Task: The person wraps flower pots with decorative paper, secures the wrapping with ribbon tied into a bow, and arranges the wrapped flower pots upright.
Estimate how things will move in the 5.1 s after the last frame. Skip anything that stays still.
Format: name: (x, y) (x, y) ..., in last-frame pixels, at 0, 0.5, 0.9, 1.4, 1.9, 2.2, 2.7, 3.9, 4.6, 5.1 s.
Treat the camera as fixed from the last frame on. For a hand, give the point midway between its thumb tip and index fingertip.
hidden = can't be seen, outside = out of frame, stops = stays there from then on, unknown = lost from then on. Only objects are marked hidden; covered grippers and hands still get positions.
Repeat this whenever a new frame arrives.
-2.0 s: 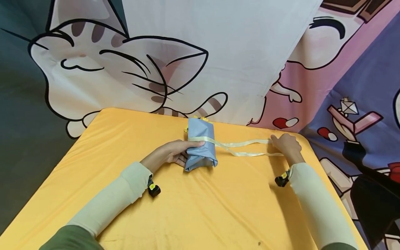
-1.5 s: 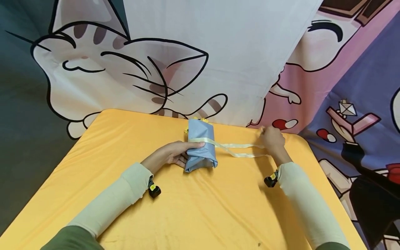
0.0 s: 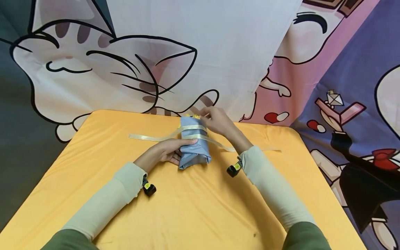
left hand: (192, 148) (192, 147) (192, 147) (192, 147) (191, 147) (191, 147) (177, 134) (190, 147) stops
right hand: (196, 117) (204, 128) (209, 132) (202, 150) (194, 145) (193, 146) (192, 146) (193, 146) (206, 148) (208, 134)

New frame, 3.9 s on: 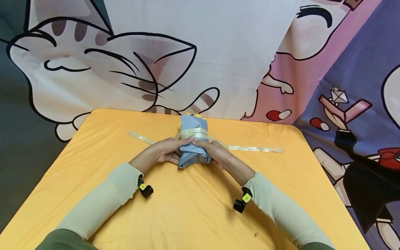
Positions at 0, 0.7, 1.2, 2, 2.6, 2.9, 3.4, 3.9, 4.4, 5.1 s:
right hand: (193, 145) (207, 147) (208, 133) (198, 132) (201, 127) (202, 128) (200, 131) (204, 129) (201, 127) (215, 145)

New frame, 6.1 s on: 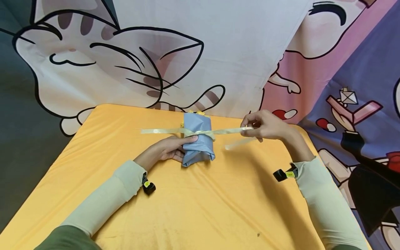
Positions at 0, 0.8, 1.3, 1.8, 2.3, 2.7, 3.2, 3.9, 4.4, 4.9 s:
left hand: (194, 144) (193, 144) (188, 146) (186, 141) (177, 144) (172, 142) (168, 142) (172, 146) (184, 140) (183, 127)
right hand: (242, 134) (213, 130) (207, 133) (207, 140) (215, 144) (223, 146) (225, 147) (223, 147) (210, 134) (207, 134)

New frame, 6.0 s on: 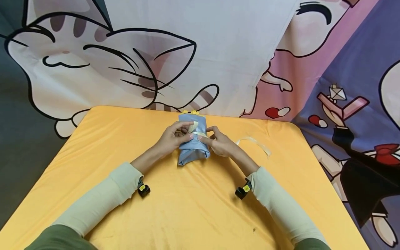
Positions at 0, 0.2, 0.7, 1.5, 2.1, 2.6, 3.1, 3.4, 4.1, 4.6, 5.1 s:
right hand: (202, 134) (202, 133) (201, 133) (201, 133) (202, 134) (216, 141) (221, 135) (235, 137) unknown

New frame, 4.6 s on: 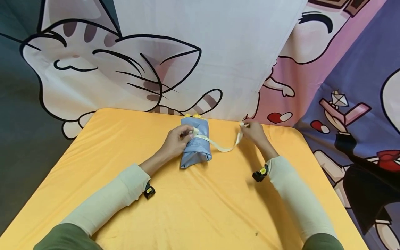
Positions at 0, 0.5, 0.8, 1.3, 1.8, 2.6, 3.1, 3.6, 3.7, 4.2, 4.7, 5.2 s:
pale yellow satin ribbon: (202, 138) (202, 137) (200, 135) (198, 130) (194, 130) (196, 131) (197, 129) (196, 130) (196, 129) (194, 132) stops
right hand: (240, 126) (194, 107) (195, 120) (193, 134) (193, 130) (194, 133) stops

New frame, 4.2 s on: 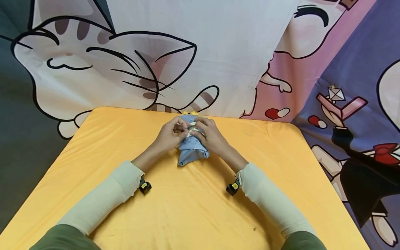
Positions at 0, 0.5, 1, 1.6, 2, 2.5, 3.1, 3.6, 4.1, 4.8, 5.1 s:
left hand: (186, 129) (186, 128) (183, 127) (179, 124) (163, 121) (141, 129) (177, 131) (169, 137) (199, 159) (228, 158) (218, 165)

